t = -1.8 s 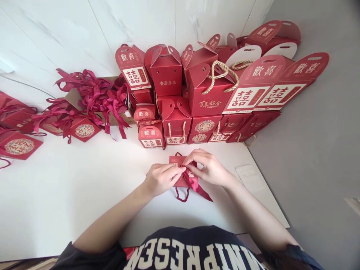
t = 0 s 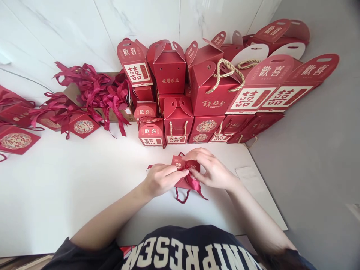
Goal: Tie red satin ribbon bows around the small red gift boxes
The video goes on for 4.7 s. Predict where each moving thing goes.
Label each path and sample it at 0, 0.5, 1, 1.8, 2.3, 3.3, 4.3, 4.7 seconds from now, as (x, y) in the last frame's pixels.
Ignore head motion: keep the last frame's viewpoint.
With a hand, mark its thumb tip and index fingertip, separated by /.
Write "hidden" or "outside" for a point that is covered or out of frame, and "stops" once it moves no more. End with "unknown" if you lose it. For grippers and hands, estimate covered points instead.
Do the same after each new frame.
right hand: (193, 169)/(186, 165) (196, 168)/(187, 162) (200, 166)/(191, 161) (198, 167)/(193, 160) (196, 167)/(195, 168) (202, 160)/(202, 160) (193, 172)/(194, 172) (196, 169)/(203, 176)

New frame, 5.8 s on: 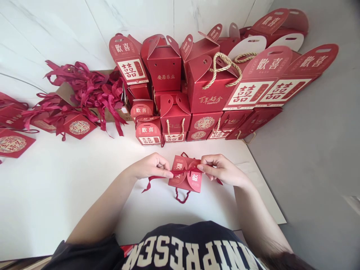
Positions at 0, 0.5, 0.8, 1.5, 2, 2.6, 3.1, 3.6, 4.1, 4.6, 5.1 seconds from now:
left hand: (174, 177)/(166, 178) (168, 182)/(161, 181) (160, 176)/(155, 179) (175, 182)/(159, 178) (177, 191)/(162, 190) (177, 181)/(166, 189) (170, 183)/(159, 186) (170, 163)/(164, 171) (179, 172)/(168, 173) (172, 174)/(163, 173) (64, 150)/(28, 158)
right hand: (199, 166)/(210, 175) (198, 169)/(209, 177) (207, 171)/(214, 179) (196, 172)/(203, 179) (194, 166)/(198, 171) (195, 175)/(203, 179) (195, 168)/(204, 173) (195, 164)/(203, 172) (193, 169)/(205, 173) (194, 162)/(200, 170) (208, 151)/(209, 159)

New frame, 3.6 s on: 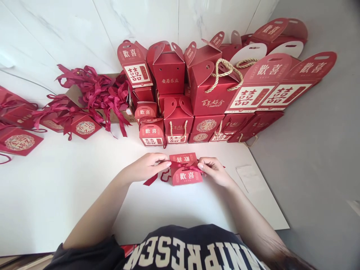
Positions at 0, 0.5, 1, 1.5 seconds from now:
left hand: (173, 163)/(166, 171) (181, 173)/(170, 174) (174, 175)/(165, 174) (71, 148)/(37, 156)
right hand: (197, 165)/(204, 173) (195, 170)/(207, 174) (196, 163)/(202, 171) (210, 152)/(211, 160)

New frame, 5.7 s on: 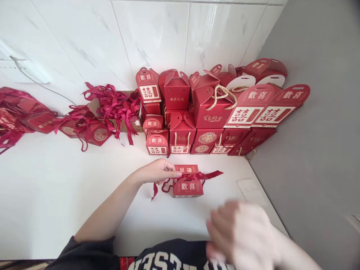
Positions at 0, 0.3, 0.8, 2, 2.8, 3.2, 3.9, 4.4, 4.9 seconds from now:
left hand: (183, 175)/(173, 182) (184, 176)/(175, 182) (183, 177)/(173, 182) (188, 178)/(187, 180) (187, 180)/(189, 175) (187, 182)/(188, 175) (189, 177)/(181, 172) (189, 179)/(180, 175) (187, 171)/(181, 171)

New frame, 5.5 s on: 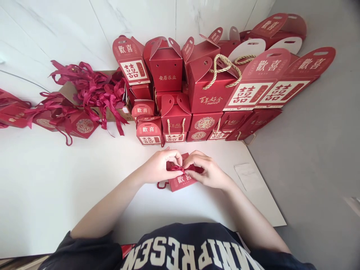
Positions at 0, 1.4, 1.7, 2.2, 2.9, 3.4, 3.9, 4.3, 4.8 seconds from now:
red satin ribbon: (183, 169) (184, 168) (184, 167) (181, 169) (181, 169) (180, 167) (183, 168) (185, 171) (188, 175)
left hand: (183, 173)/(180, 168) (178, 168)/(180, 172) (179, 169)/(181, 174) (173, 172)/(168, 174) (173, 173)/(167, 175) (166, 171)/(166, 168) (168, 182)/(180, 192) (183, 169)/(183, 169) (184, 175)/(181, 172)
right hand: (187, 172)/(184, 171) (189, 163)/(187, 164) (185, 165)/(183, 167) (185, 168)/(185, 168) (192, 163)/(194, 169) (196, 160)/(196, 164) (196, 158)/(192, 161) (192, 171)/(193, 171) (189, 161)/(189, 171)

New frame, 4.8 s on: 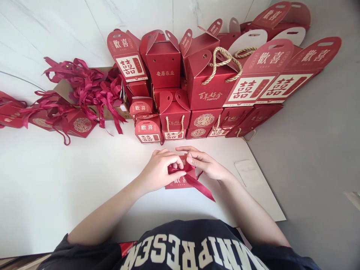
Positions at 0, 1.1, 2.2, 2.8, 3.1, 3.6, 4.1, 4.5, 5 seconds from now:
red satin ribbon: (188, 173) (182, 170) (181, 167) (179, 168) (179, 164) (183, 166) (176, 169) (178, 169) (180, 168)
left hand: (183, 173)/(180, 170) (165, 168)/(172, 171) (174, 172)/(167, 174) (175, 161)/(162, 167) (175, 157)/(159, 163) (178, 172)/(173, 169) (178, 178)/(170, 171) (176, 177)/(169, 171) (175, 177)/(160, 166)
right hand: (189, 159)/(189, 169) (189, 165)/(192, 171) (189, 159)/(189, 166) (191, 170)/(193, 175) (193, 163)/(192, 172) (201, 167)/(207, 169) (185, 169)/(191, 168) (189, 167)/(188, 170) (189, 163)/(193, 169)

